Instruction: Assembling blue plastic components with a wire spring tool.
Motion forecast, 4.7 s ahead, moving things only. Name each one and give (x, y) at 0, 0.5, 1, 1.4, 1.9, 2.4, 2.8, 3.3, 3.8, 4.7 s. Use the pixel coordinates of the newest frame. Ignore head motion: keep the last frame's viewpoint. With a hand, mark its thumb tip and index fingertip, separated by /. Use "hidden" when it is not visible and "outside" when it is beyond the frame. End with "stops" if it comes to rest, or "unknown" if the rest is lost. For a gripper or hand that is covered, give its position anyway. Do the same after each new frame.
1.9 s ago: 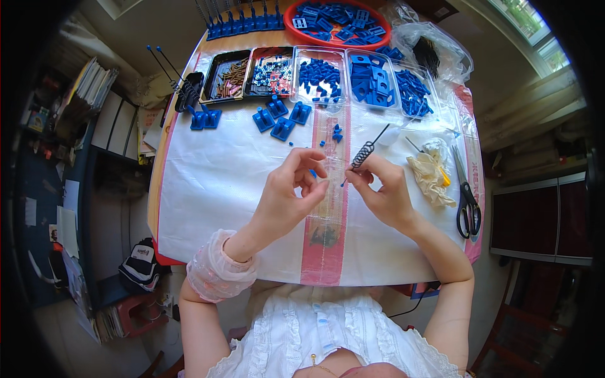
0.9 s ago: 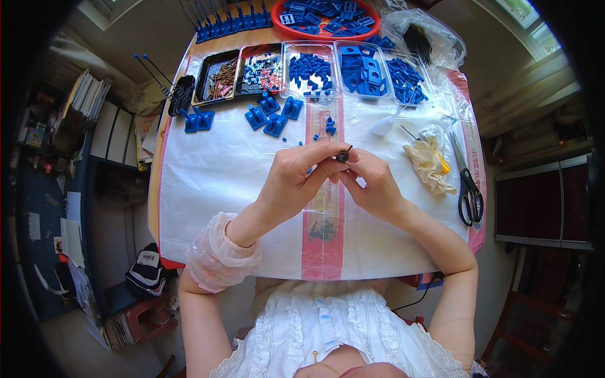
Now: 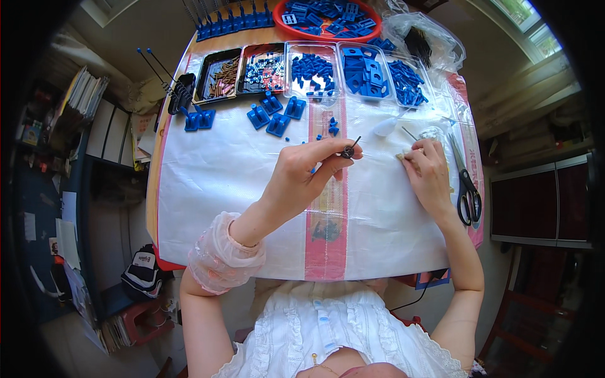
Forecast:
crumpled cream cloth: (416, 163) (364, 178) (359, 184) (361, 188) (362, 189) (359, 193) (359, 187) stops
right hand: (406, 160)/(410, 157) (348, 175)/(347, 171) (345, 182)/(340, 174) (345, 184)/(343, 177) (345, 185)/(343, 179) (340, 186)/(344, 182) (344, 181)/(347, 178) (346, 178)/(346, 172) (345, 180)/(344, 174) (350, 181)/(355, 178)

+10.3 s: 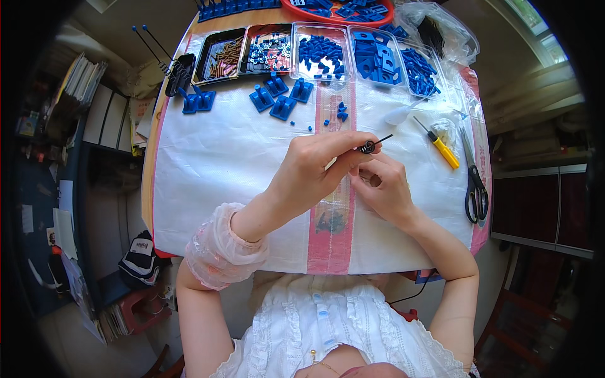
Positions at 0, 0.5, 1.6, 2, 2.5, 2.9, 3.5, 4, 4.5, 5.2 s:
black coiled antenna wire with blue tip: (368, 147) (365, 146) (365, 153) (364, 150) (364, 151) (364, 151) (365, 152) (365, 152) (365, 153) (411, 146)
crumpled cream cloth: (370, 179) (407, 182) (433, 197) stops
left hand: (361, 153)/(371, 141) (361, 153)/(372, 144) (360, 159)/(373, 145) (360, 156)/(372, 144) (361, 156)/(372, 143) (360, 158)/(372, 144) (361, 158)/(373, 144) (360, 157)/(373, 144) (357, 161)/(373, 143) (350, 146)/(365, 119)
right hand: (354, 173)/(353, 166) (401, 152)/(403, 149) (353, 165)/(352, 146) (353, 164)/(352, 150) (352, 163)/(352, 151) (352, 163)/(352, 155) (352, 163)/(351, 157) (353, 163)/(352, 156) (353, 163)/(352, 152) (373, 155)/(376, 156)

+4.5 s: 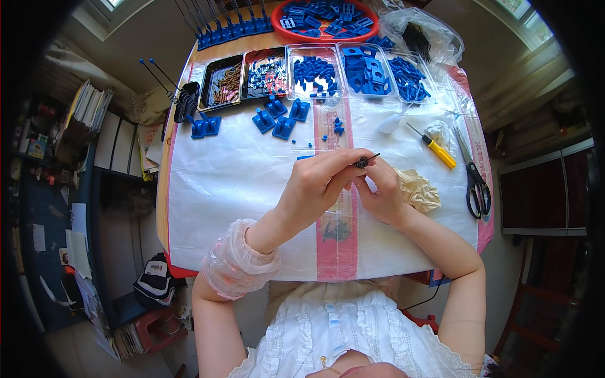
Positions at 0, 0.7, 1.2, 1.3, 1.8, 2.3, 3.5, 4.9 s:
black coiled antenna wire with blue tip: (361, 163) (405, 151) (414, 155) (415, 156) (420, 151) (416, 174) (413, 160) (412, 150)
left hand: (354, 170)/(366, 152) (346, 157)/(357, 131) (358, 189)/(360, 183) (357, 189)/(360, 184) (353, 184)/(360, 186) (350, 184)/(355, 186) (355, 186)/(362, 191) (358, 192)/(369, 201)
right hand: (352, 174)/(350, 163) (370, 164)/(373, 165) (376, 171)/(382, 170) (377, 172)/(382, 170) (381, 170)/(382, 169) (372, 182)/(376, 183) (374, 177)/(381, 177) (374, 177)/(385, 178)

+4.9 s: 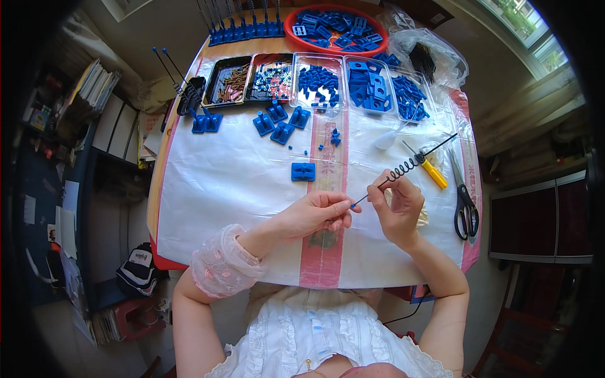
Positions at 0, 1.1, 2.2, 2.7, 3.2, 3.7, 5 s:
black coiled antenna wire with blue tip: (405, 167) (382, 151) (345, 186) (346, 189) (350, 194) (347, 195) (339, 204)
small blue conical sleeve: hidden (336, 142) (304, 162) (302, 165) (305, 171) (315, 183) (318, 200)
left hand: (348, 203)/(358, 212) (332, 139)/(329, 135) (295, 157)/(309, 156) (292, 153)/(306, 160) (301, 162)/(309, 167) (311, 174)/(320, 178) (309, 204)/(320, 194)
right hand: (365, 190)/(376, 191) (382, 184)/(393, 184) (372, 209)/(376, 208) (375, 211)/(379, 210) (380, 212)/(382, 211) (379, 212)/(381, 211) (374, 212)/(373, 210)

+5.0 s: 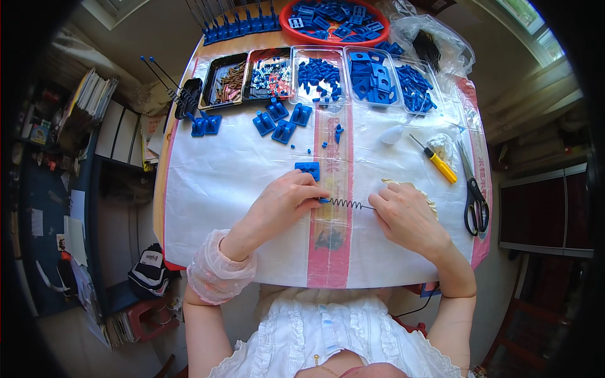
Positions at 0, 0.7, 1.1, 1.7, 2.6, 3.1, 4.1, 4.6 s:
crumpled cream cloth: (416, 194) (436, 160) (435, 171) (431, 198) stops
white glue squeeze bottle: (391, 135) (391, 135) (391, 135) (394, 135) (418, 149) (403, 162) (400, 162) (395, 167)
left hand: (315, 204)/(326, 193) (317, 207)/(325, 192) (317, 210)/(327, 195) (302, 186)/(305, 166) (303, 182)/(299, 159) (313, 174)/(314, 163) (302, 183)/(298, 161) (304, 181)/(301, 162)
right hand: (382, 210)/(381, 209) (423, 177)/(418, 172) (411, 164)/(417, 151) (391, 142)/(401, 134) (426, 147)/(420, 144) (409, 165)/(406, 155) (408, 159)/(403, 155) (401, 163)/(399, 161)

